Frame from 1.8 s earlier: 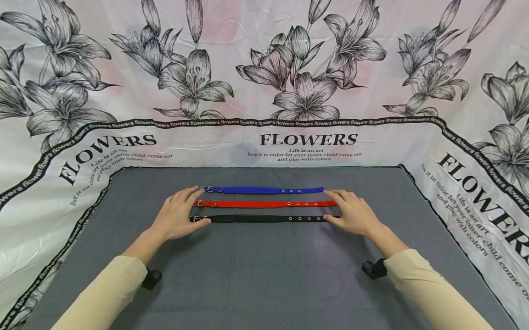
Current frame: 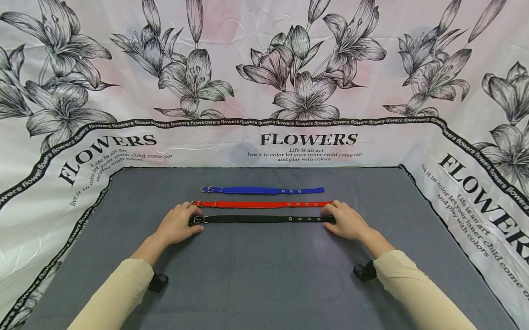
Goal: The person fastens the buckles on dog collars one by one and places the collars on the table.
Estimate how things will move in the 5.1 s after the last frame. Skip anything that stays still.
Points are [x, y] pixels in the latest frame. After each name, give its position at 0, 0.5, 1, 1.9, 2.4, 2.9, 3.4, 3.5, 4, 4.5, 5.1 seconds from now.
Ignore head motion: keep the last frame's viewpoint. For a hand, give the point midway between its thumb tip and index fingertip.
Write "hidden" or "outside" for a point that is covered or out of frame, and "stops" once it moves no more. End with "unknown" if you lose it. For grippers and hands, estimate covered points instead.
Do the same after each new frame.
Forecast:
black dog collar: [261, 219] [261, 219] [261, 218] [261, 212] [262, 210] [261, 205] [261, 203] [261, 204] [262, 204] [264, 218] [266, 234]
left hand: [207, 221] [206, 221] [205, 219] [204, 214] [203, 211] [201, 203] [204, 191] [206, 190] [214, 185] [221, 183] [226, 181]
right hand: [326, 220] [326, 220] [326, 217] [328, 210] [330, 207] [330, 203] [327, 192] [326, 190] [321, 185] [317, 182] [312, 180]

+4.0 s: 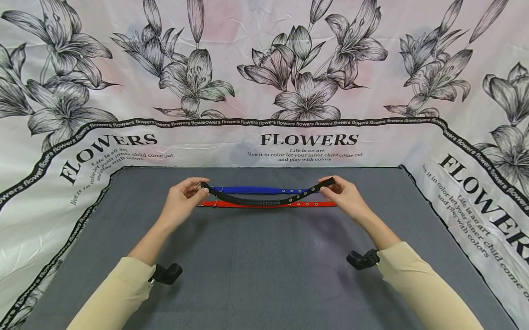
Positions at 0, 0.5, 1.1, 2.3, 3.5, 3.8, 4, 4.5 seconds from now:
black dog collar: [263, 204] [265, 218] [267, 234] [269, 242] [274, 242] stops
left hand: [215, 185] [221, 183] [226, 181] [240, 183] [265, 193] [269, 194] stops
right hand: [322, 185] [317, 182] [313, 180] [297, 187] [278, 202] stops

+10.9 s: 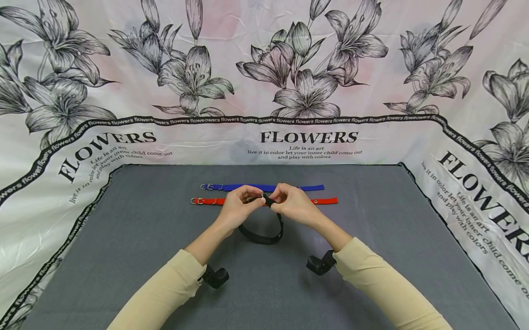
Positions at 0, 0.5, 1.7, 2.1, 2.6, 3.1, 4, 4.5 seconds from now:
left hand: [268, 197] [270, 196] [261, 187] [263, 190] [263, 190] [266, 192] [265, 190] [269, 198]

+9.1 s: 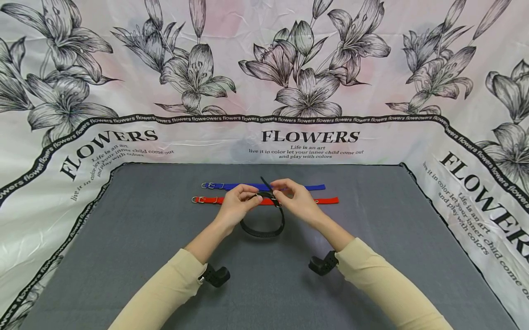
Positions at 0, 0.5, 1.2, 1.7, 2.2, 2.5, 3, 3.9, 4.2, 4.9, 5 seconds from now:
black dog collar: [262, 235] [263, 238] [261, 238] [261, 240] [261, 238] [262, 236] [263, 238] [262, 236] [259, 233] [254, 239] [253, 241]
left hand: [265, 194] [269, 197] [270, 195] [270, 196] [269, 194] [269, 193] [270, 195] [264, 190] [259, 187] [249, 200] [247, 202]
right hand: [276, 188] [274, 189] [277, 196] [276, 199] [276, 195] [278, 194] [277, 199] [275, 200] [277, 205] [273, 207] [272, 208]

